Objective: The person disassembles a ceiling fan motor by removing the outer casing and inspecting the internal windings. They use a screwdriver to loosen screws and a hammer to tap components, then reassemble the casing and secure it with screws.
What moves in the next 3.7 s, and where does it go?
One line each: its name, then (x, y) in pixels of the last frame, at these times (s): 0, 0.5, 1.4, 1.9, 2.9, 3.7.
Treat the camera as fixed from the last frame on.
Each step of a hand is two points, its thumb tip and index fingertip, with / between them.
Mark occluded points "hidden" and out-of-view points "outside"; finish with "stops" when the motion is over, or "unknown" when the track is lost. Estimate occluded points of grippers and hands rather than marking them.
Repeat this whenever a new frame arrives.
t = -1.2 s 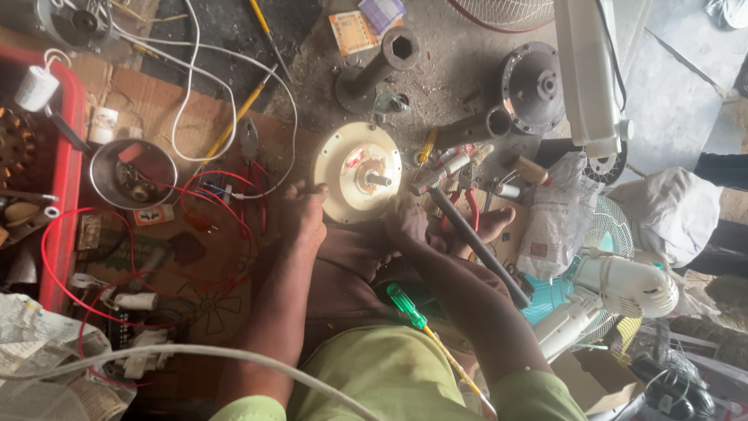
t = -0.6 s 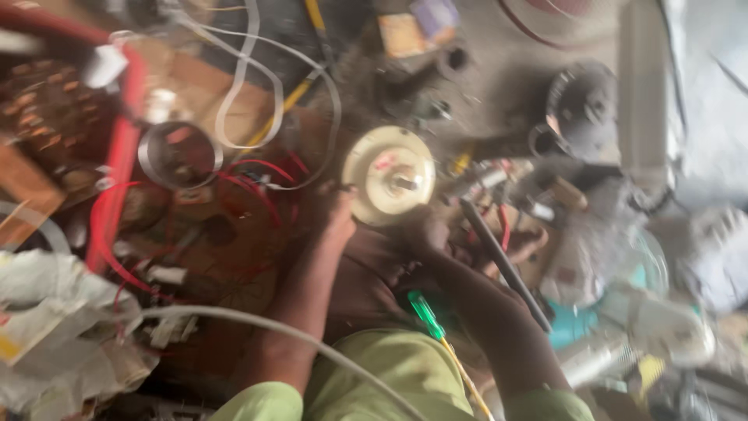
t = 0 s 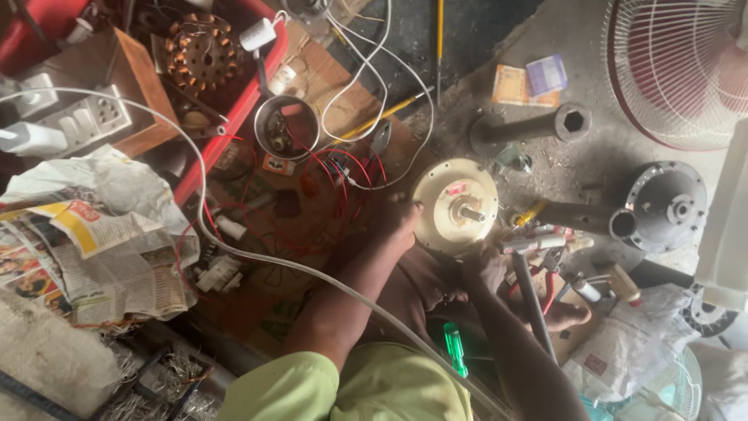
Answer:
cream ceiling fan motor: (455, 207) (444, 208) (445, 203) (446, 205) (437, 207) (438, 209)
left hand: (423, 201)/(415, 195) (407, 204)/(407, 197) (424, 203)/(430, 155) (442, 194)/(422, 173) (430, 197)/(413, 170) (433, 197)/(418, 162)
right hand: (474, 241)/(474, 247) (487, 262)/(483, 263) (458, 242)/(463, 231) (461, 231)/(470, 222) (484, 231)/(480, 231) (507, 214)/(504, 210)

